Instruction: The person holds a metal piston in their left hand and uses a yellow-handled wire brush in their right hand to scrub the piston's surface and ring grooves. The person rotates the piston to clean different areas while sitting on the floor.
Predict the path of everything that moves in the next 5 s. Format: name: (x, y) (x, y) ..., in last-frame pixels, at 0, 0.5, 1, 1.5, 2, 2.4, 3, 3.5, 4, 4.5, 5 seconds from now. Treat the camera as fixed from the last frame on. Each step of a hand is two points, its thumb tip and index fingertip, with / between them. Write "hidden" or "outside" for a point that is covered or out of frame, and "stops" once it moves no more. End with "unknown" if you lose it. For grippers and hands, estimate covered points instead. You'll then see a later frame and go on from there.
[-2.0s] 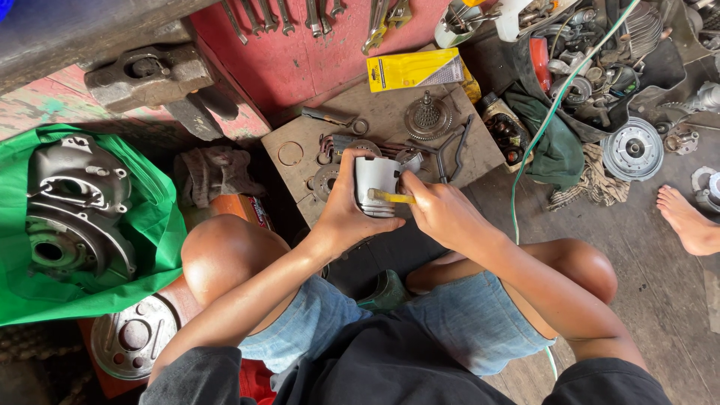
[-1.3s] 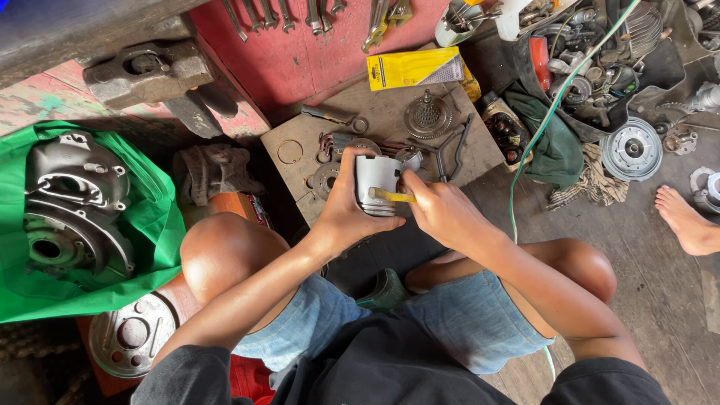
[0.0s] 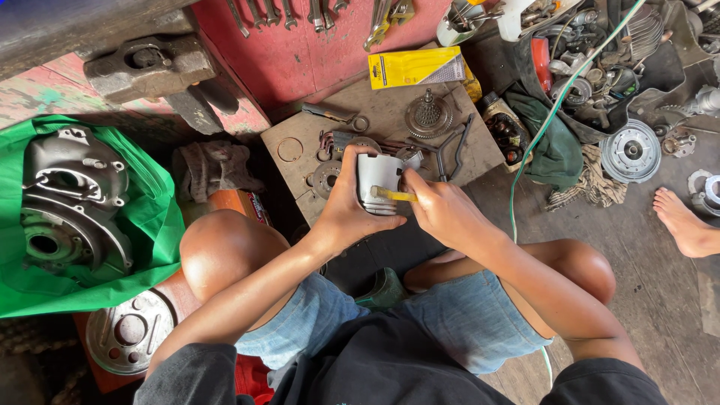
yellow-handled wire brush: (398, 196) (399, 195) (399, 196) (400, 195) (398, 195) (396, 195) (397, 195) (398, 194) (432, 176) (422, 175) (418, 173)
right hand: (412, 193)/(410, 194) (413, 192)/(409, 192) (412, 193)/(410, 196) (411, 193)/(410, 194) (412, 195)/(410, 196) (411, 193)/(408, 191) (410, 193)/(410, 193) (412, 191)/(410, 190) (438, 172)/(433, 171) (423, 174)/(420, 175) (425, 178)/(422, 174)

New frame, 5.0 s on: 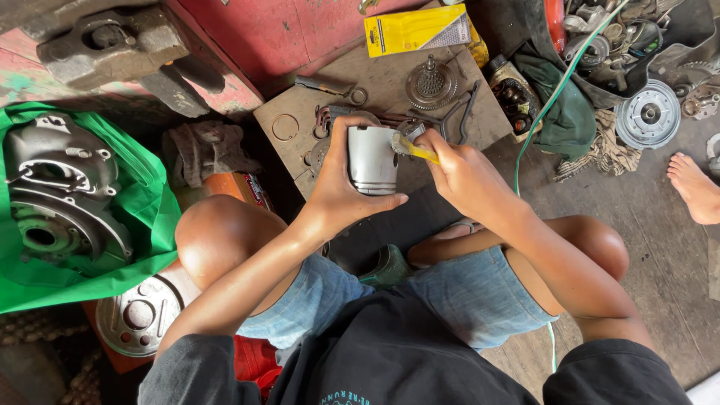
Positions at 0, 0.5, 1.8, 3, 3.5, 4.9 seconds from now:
yellow-handled wire brush: (420, 151) (418, 155) (401, 185) (412, 160) (399, 181) (427, 158)
left hand: (403, 196)/(371, 128) (402, 197)/(370, 130) (397, 192)/(373, 127) (402, 194)/(376, 131) (399, 198)/(376, 135) (411, 210)/(382, 137)
right hand: (427, 156)/(423, 152) (431, 162)/(423, 152) (422, 177)/(413, 175) (432, 153)/(425, 152) (415, 168)/(411, 175) (434, 142)/(418, 140)

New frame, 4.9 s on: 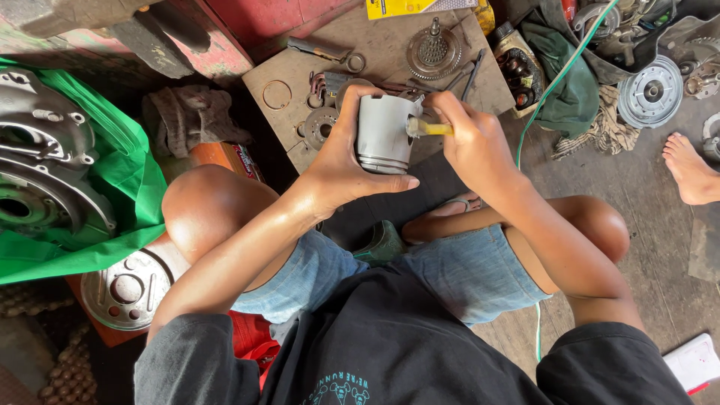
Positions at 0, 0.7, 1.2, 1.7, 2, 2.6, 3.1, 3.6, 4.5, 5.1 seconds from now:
yellow-handled wire brush: (434, 129) (430, 154) (444, 115) (410, 163) (434, 120) (416, 148) (408, 163) (434, 124) (432, 124) (413, 150)
left hand: (419, 183)/(390, 103) (410, 187)/(387, 101) (410, 174)/(386, 92) (407, 168)/(384, 85) (407, 173)/(384, 88) (403, 173)/(384, 86) (404, 176)/(387, 86) (409, 186)/(394, 97) (412, 188)/(396, 98) (401, 172)/(381, 86)
right hand: (442, 112)/(426, 109) (463, 117)/(434, 113) (470, 94)/(451, 87) (443, 125)/(414, 125) (466, 98)/(444, 91) (451, 119)/(426, 114) (434, 133)/(411, 132) (459, 103)/(438, 93) (458, 104)/(433, 96) (437, 126)/(414, 123)

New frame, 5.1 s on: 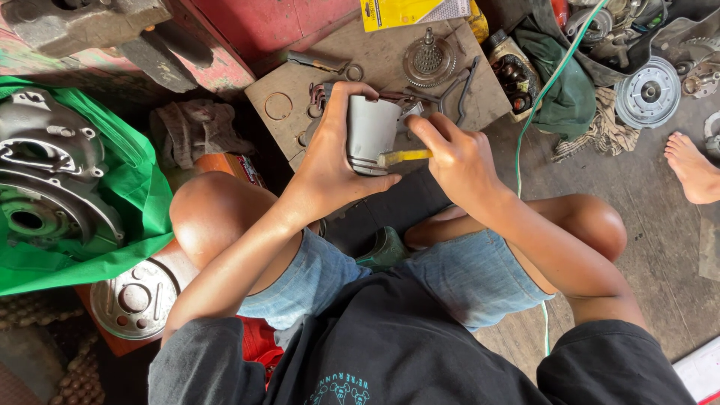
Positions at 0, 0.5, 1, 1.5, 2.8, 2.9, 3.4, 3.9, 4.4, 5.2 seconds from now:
yellow-handled wire brush: (409, 155) (421, 134) (410, 154) (427, 130) (416, 153) stops
left hand: (396, 176)/(374, 94) (398, 180)/(377, 97) (396, 176)/(372, 92) (401, 185)/(380, 102) stops
right hand: (432, 131)/(409, 129) (441, 118)/(421, 108) (427, 133)/(409, 128) (445, 111)/(423, 108) (434, 127)/(411, 126) (433, 128)/(411, 127) (433, 128)/(412, 129) stops

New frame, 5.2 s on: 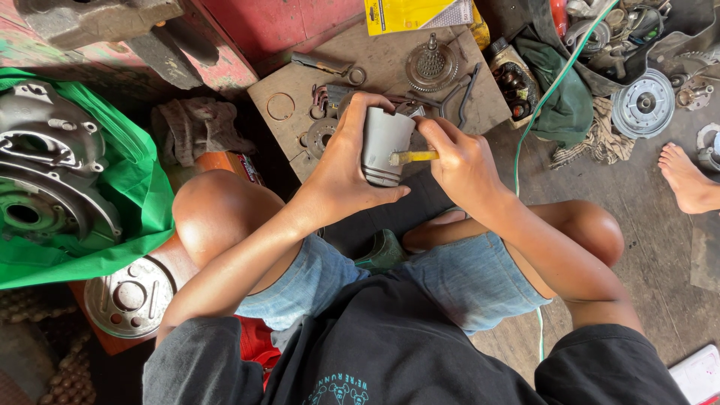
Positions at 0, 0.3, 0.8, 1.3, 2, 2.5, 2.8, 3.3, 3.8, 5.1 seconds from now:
silver metal piston: (387, 145) (387, 145) (387, 146) (386, 147) (385, 152) (381, 171) (387, 210) (395, 198) (364, 152) (348, 162)
yellow-handled wire brush: (420, 156) (420, 156) (419, 157) (419, 158) (419, 161) (434, 177) (445, 193) (442, 217) (383, 168) (370, 157)
left hand: (406, 190)/(391, 106) (406, 190)/(391, 106) (407, 190)/(391, 106) (406, 191)/(391, 107) (406, 194)/(391, 110) (409, 220)/(394, 125) (417, 269)/(394, 154) (412, 247)/(389, 162) (380, 188)/(365, 133) (371, 188)/(354, 135)
right hand: (437, 133)/(419, 136) (436, 133)/(419, 134) (434, 135)/(416, 133) (436, 135)/(418, 135) (427, 138)/(417, 140) (432, 182)/(424, 145) (469, 207)/(465, 185) (447, 241)/(442, 218) (405, 197)/(390, 178) (385, 183)/(370, 167)

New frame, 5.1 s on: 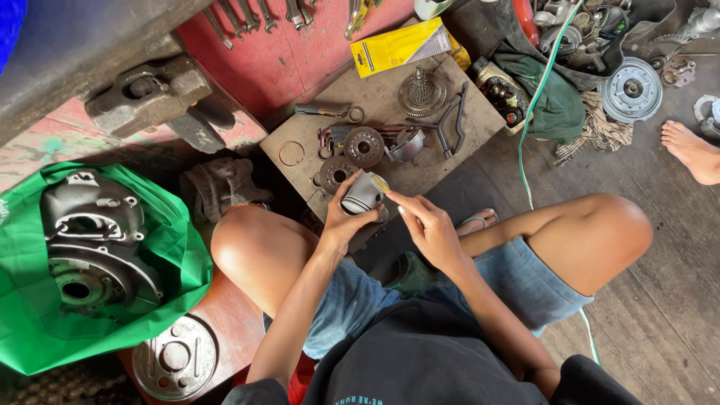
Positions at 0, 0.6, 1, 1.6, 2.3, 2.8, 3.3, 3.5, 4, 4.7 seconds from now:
yellow-handled wire brush: (384, 187) (381, 196) (382, 190) (388, 188) (370, 202) (389, 182) (387, 183) (381, 193) (385, 184) (375, 203)
right hand: (402, 209)/(385, 196) (400, 217)/(385, 204) (397, 210)/(381, 197) (404, 211)/(390, 196) (387, 219)/(371, 206) (404, 205)/(391, 192) (403, 207)/(391, 191) (397, 213)/(382, 198) (400, 207)/(387, 191) (392, 222)/(378, 208)

